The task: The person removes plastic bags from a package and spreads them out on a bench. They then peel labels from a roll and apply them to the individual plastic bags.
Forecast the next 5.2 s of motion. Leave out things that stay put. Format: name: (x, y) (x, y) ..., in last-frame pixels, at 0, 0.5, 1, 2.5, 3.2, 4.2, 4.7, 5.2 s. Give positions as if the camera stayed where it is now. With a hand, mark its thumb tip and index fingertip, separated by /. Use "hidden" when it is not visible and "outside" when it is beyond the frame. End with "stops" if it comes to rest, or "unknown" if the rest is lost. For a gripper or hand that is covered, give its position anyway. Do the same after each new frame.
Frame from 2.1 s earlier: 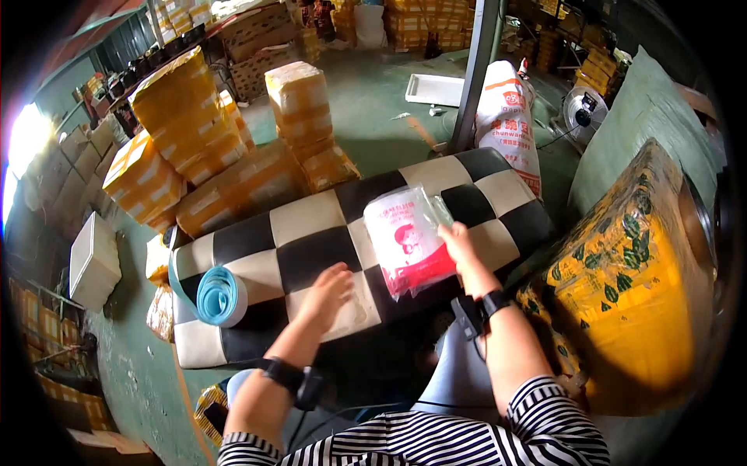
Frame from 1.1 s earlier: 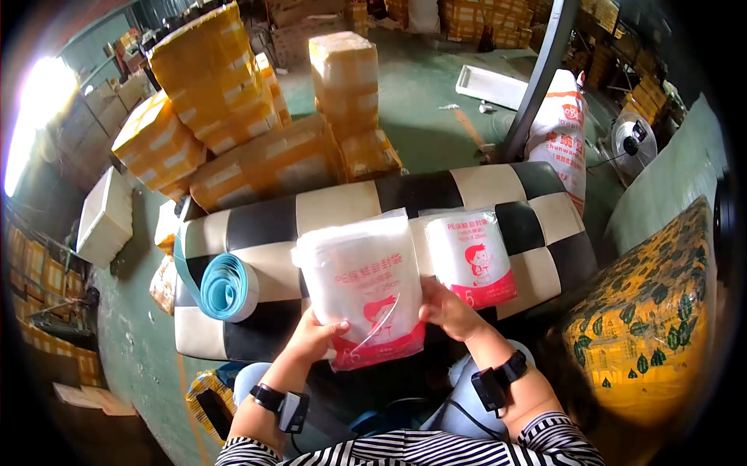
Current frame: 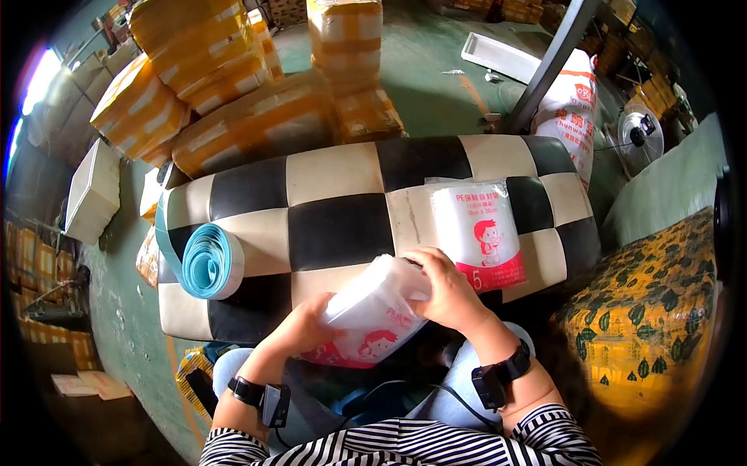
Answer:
pink-printed plastic bag wrapper: (366, 316) (361, 295) (450, 252) (563, 202) (584, 206) (570, 214) (347, 41) (335, 209)
stack of clear plastic bags: hidden hidden hidden hidden hidden (522, 262) (502, 219) (545, 188)
left hand: (342, 333)/(342, 301) (267, 309)/(303, 272) (470, 252)/(423, 252) (642, 111)/(625, 117) (678, 135)/(667, 113) (625, 62)/(606, 67) unknown
right hand: (406, 297)/(411, 259) (427, 275)/(418, 258) (461, 289)/(453, 253) (572, 265)/(552, 230) (572, 272)/(551, 234) (559, 282)/(530, 241) (549, 264)/(525, 226) (579, 250)/(556, 219)

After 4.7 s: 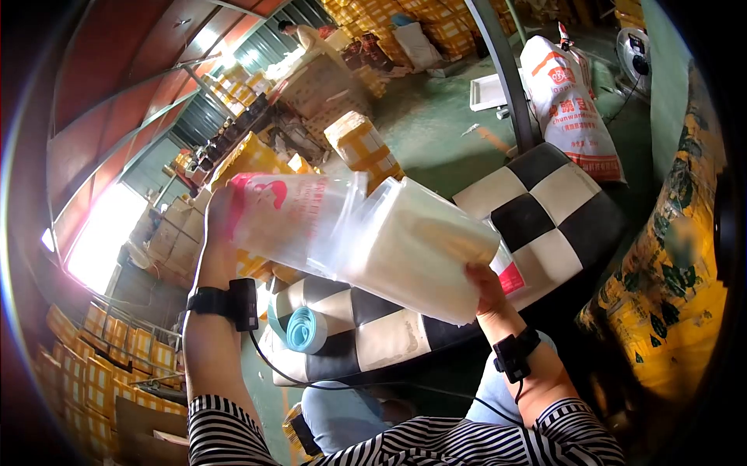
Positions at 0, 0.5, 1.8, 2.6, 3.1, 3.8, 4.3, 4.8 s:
pink-printed plastic bag wrapper: (292, 216) (370, 281) (571, 250) stops
pink-printed package of plastic bags: (508, 270) (508, 270) (508, 270) (472, 306) (476, 267) (468, 258) (524, 234) (576, 208)
stack of clear plastic bags: (414, 250) (455, 214) (485, 210) (461, 215) (512, 206) (518, 195) (507, 194) (505, 196)
left hand: (232, 185)/(245, 183) (340, 296)/(338, 290) (540, 270)/(538, 243) (465, 284)/(448, 256) (467, 287)/(440, 269) (453, 267)/(457, 265) (501, 230)/(503, 226) (541, 212)/(535, 204)
right hand: (472, 265)/(451, 247) (508, 242)/(484, 229) (516, 251)/(513, 240) (502, 241)/(491, 228) (545, 230)/(532, 218) (551, 227)/(537, 216) (536, 232)/(528, 221) (531, 272)/(533, 238)

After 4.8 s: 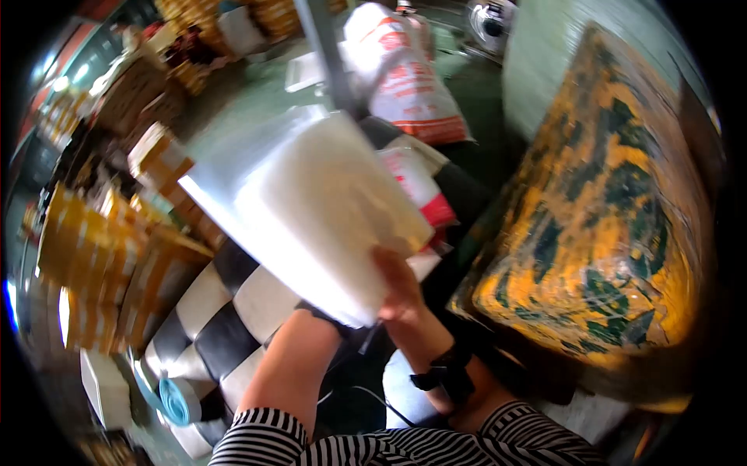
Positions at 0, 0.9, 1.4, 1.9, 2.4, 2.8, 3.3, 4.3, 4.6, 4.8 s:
pink-printed package of plastic bags: (418, 192) (387, 199) stops
stack of clear plastic bags: (315, 210) (227, 328) (213, 331) (220, 364) (212, 375) (222, 373) (243, 362) (201, 379) stops
stack of clear plastic bags: hidden hidden hidden hidden hidden hidden hidden (271, 332) (285, 325) (268, 332)
left hand: (372, 210)/(362, 200) (197, 415)/(171, 403) (189, 420)/(168, 404) (188, 405)/(199, 377) (188, 391)/(195, 375) (190, 388)/(206, 370) (229, 383)/(224, 370) (248, 395)/(234, 375) (253, 389)/(239, 370) (268, 377)/(251, 350)
right hand: (374, 300)/(366, 252) (243, 338)/(241, 330) (220, 354)/(224, 337) (223, 378)/(223, 368) (200, 394)/(201, 346) (191, 398)/(205, 350) (229, 374)/(222, 354) (278, 319)/(274, 305) (293, 313)/(289, 298) (291, 316)/(287, 301)

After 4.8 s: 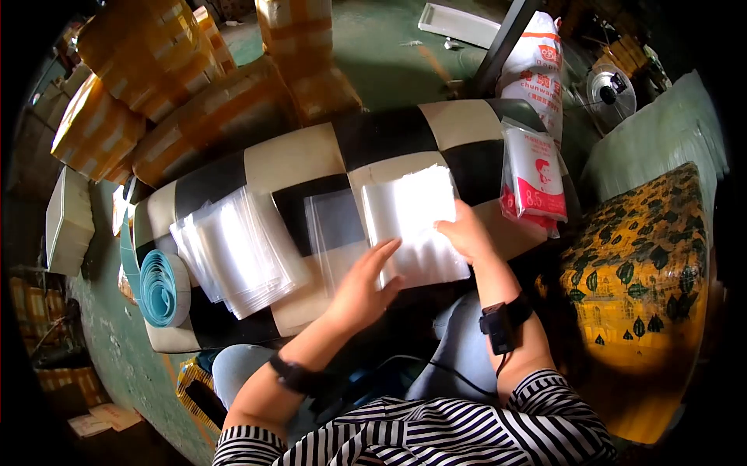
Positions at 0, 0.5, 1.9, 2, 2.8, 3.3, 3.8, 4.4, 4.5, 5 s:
stack of clear plastic bags: (411, 228) (390, 221) (369, 239) (366, 241) (369, 237) (380, 227) (371, 237) (377, 226) (373, 230) (356, 235)
left hand: (400, 280)/(393, 240) (399, 225)/(385, 211) (326, 253)/(321, 241) (316, 260)/(309, 246) (378, 300)/(389, 267) (352, 255)/(353, 234) (316, 253)/(301, 220) (348, 256)/(344, 237) (342, 258)/(337, 238) (374, 305)/(377, 269)
right hand: (435, 223)/(431, 205) (409, 246)/(404, 214) (428, 225)/(428, 218) (431, 222)/(432, 210) (433, 222)/(449, 207) (369, 270)/(366, 251) (430, 232)/(445, 208) (371, 284)/(361, 258) (391, 264)/(384, 235) (388, 247)/(381, 220)

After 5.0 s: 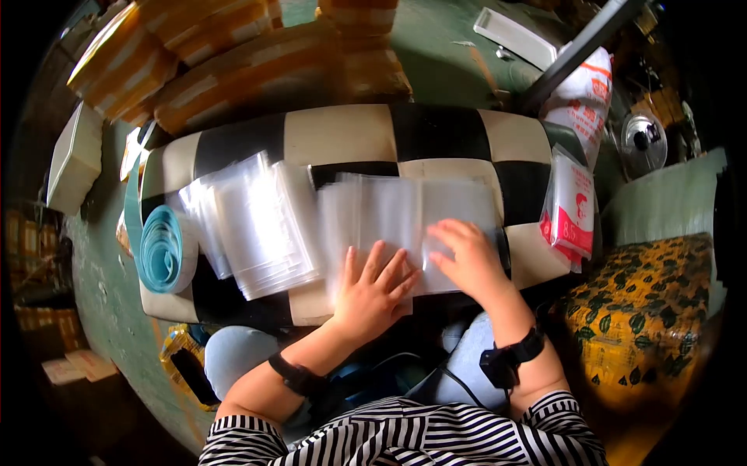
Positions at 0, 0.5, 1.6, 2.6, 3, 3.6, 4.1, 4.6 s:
stack of clear plastic bags: (257, 225) (257, 225) (249, 220) (247, 217) (249, 214) (242, 207) (234, 215) (251, 210)
stack of clear plastic bags: (403, 233) (388, 232) (369, 214) (354, 217) (329, 226) stops
left hand: (404, 309)/(418, 274) (394, 303)/(408, 272) (302, 266)/(286, 221) (285, 276)/(300, 234) (282, 269)/(283, 225) (255, 267)/(240, 228) (211, 247)/(205, 222) (233, 263)/(231, 232)
right hand: (435, 254)/(434, 224) (391, 210)/(393, 176) (390, 177)/(394, 172) (397, 237)/(412, 194) (393, 223)/(398, 188) (262, 212)/(276, 204) (222, 199)/(229, 206) (237, 157)/(239, 140)

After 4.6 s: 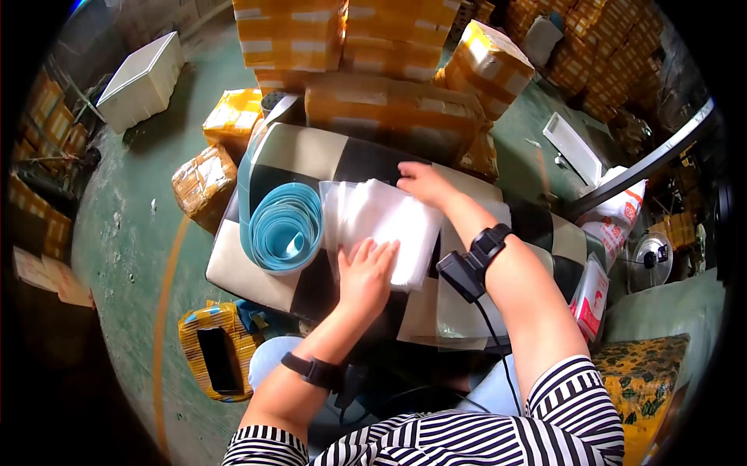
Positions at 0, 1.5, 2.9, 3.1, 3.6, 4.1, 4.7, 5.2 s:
stack of clear plastic bags: (383, 230) (397, 247) (360, 230) (372, 236) (393, 264) (399, 273) stops
left hand: (378, 270)/(393, 244) (369, 287)/(393, 256) (316, 225)/(322, 206) (320, 231)/(329, 209) (358, 240)/(360, 229) (362, 240)/(365, 231) (365, 241)/(368, 232) (347, 228)/(362, 223)
right hand: (401, 182)/(400, 167) (404, 227)/(392, 212) (434, 163)/(426, 180) (456, 159)/(412, 159) (452, 251)/(451, 231) (437, 245)/(436, 242) (435, 236)/(436, 232) (438, 243)/(438, 243)

